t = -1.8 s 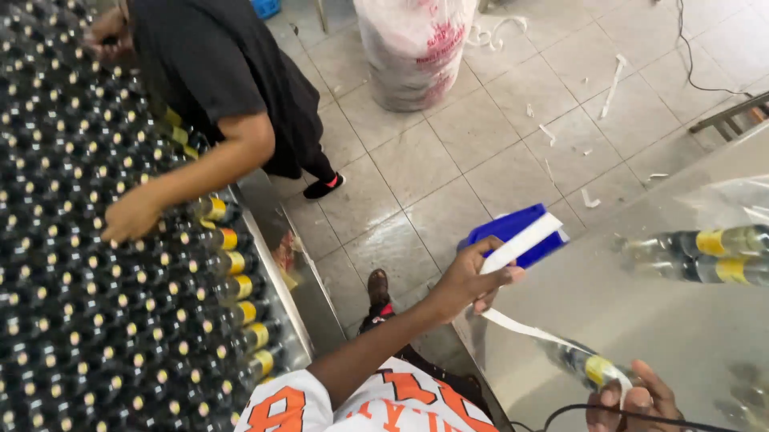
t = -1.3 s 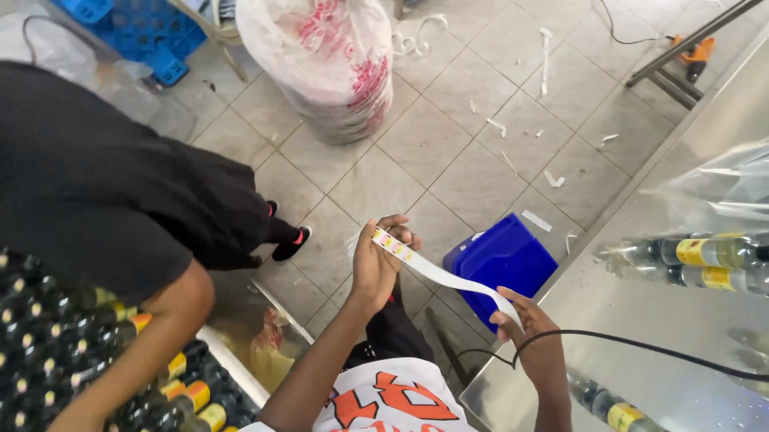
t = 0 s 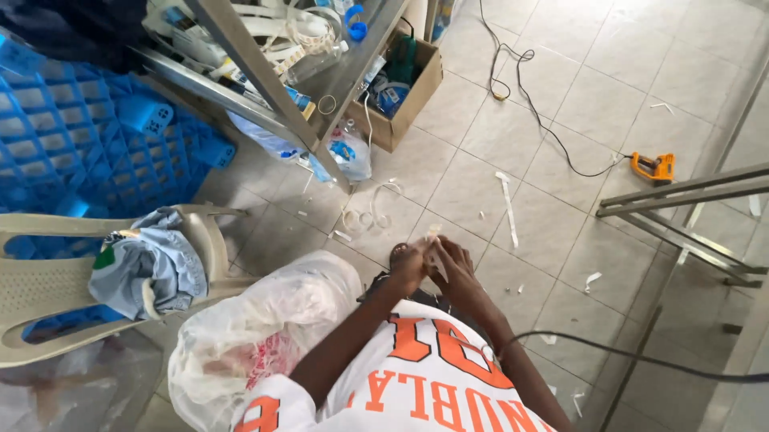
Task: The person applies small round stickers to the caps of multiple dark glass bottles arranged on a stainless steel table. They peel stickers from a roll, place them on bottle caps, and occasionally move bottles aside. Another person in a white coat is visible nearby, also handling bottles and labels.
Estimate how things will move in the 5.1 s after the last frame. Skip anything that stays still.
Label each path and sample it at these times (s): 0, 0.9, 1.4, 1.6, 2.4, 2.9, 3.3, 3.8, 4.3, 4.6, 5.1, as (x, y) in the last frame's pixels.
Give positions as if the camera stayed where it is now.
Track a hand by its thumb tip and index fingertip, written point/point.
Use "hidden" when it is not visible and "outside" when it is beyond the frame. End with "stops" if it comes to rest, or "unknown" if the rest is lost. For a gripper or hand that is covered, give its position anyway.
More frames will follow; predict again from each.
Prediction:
bunch of clear patterned plastic cap seals: hidden hidden hidden hidden (444, 18) outside (415, 2) (432, 12) (447, 71) (464, 120) (535, 237)
left hand: (460, 228)/(436, 243) (364, 4)/outside outside/(385, 8) outside (439, 11)/(434, 23) outside (404, 13)/(403, 6) (421, 18)/(416, 23) (438, 73)/(428, 78) (464, 121)/(454, 127) (527, 236)/(518, 242)
right hand: (430, 272)/(431, 239) outside outside outside outside outside outside outside (397, 25)/(383, 24) (457, 111)/(440, 123) (532, 240)/(520, 252)

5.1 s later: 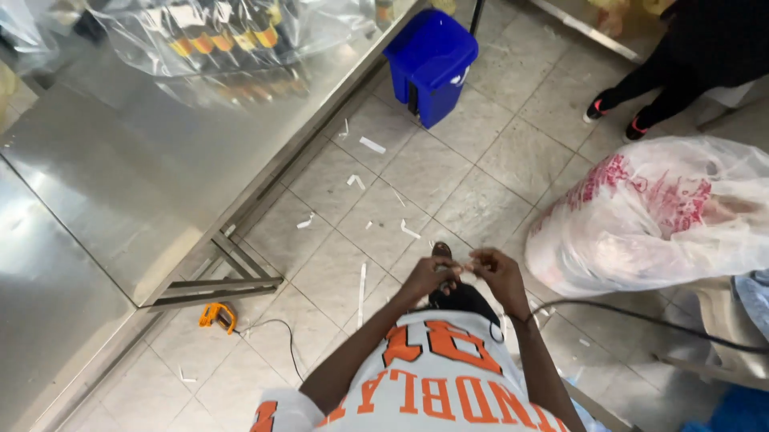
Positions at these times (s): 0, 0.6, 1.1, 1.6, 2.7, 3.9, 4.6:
bunch of clear patterned plastic cap seals: (452, 272) (498, 247) (502, 381) outside outside outside outside
left hand: (460, 275)/(461, 269) (504, 226)/(514, 238) (524, 383)/(521, 389) outside (509, 428)/(508, 419) outside/(485, 426) outside/(485, 427)
right hand: (465, 270)/(471, 259) (503, 248)/(517, 237) outside outside outside outside outside

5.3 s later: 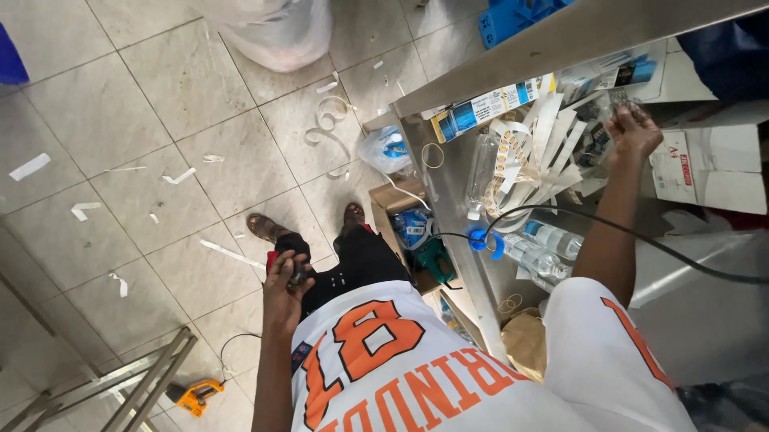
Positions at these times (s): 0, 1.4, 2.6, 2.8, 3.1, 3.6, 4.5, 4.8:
bunch of clear patterned plastic cap seals: (297, 275) outside outside outside outside outside outside outside
left hand: (289, 261)/(291, 253) outside outside outside outside outside outside outside
right hand: (615, 108)/(628, 109) outside outside outside outside outside outside outside

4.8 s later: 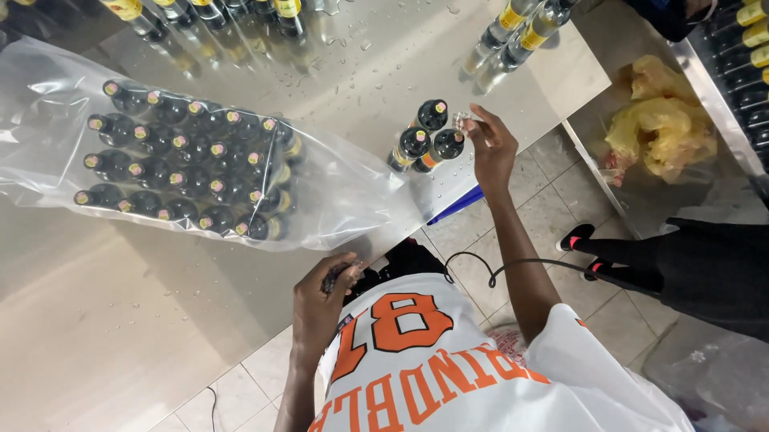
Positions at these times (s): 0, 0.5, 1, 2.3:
bunch of clear patterned plastic cap seals: (340, 276) (384, 259) (399, 252) (402, 240)
single clear patterned plastic cap seal: (463, 121) (464, 136) (458, 131) (462, 140)
left hand: (354, 272)/(354, 257) (399, 251)/(397, 238) (416, 242)/(415, 229) (417, 232)/(418, 219)
right hand: (470, 125)/(473, 110) (468, 133)/(464, 125) (463, 124)/(459, 112) (465, 149)/(465, 142)

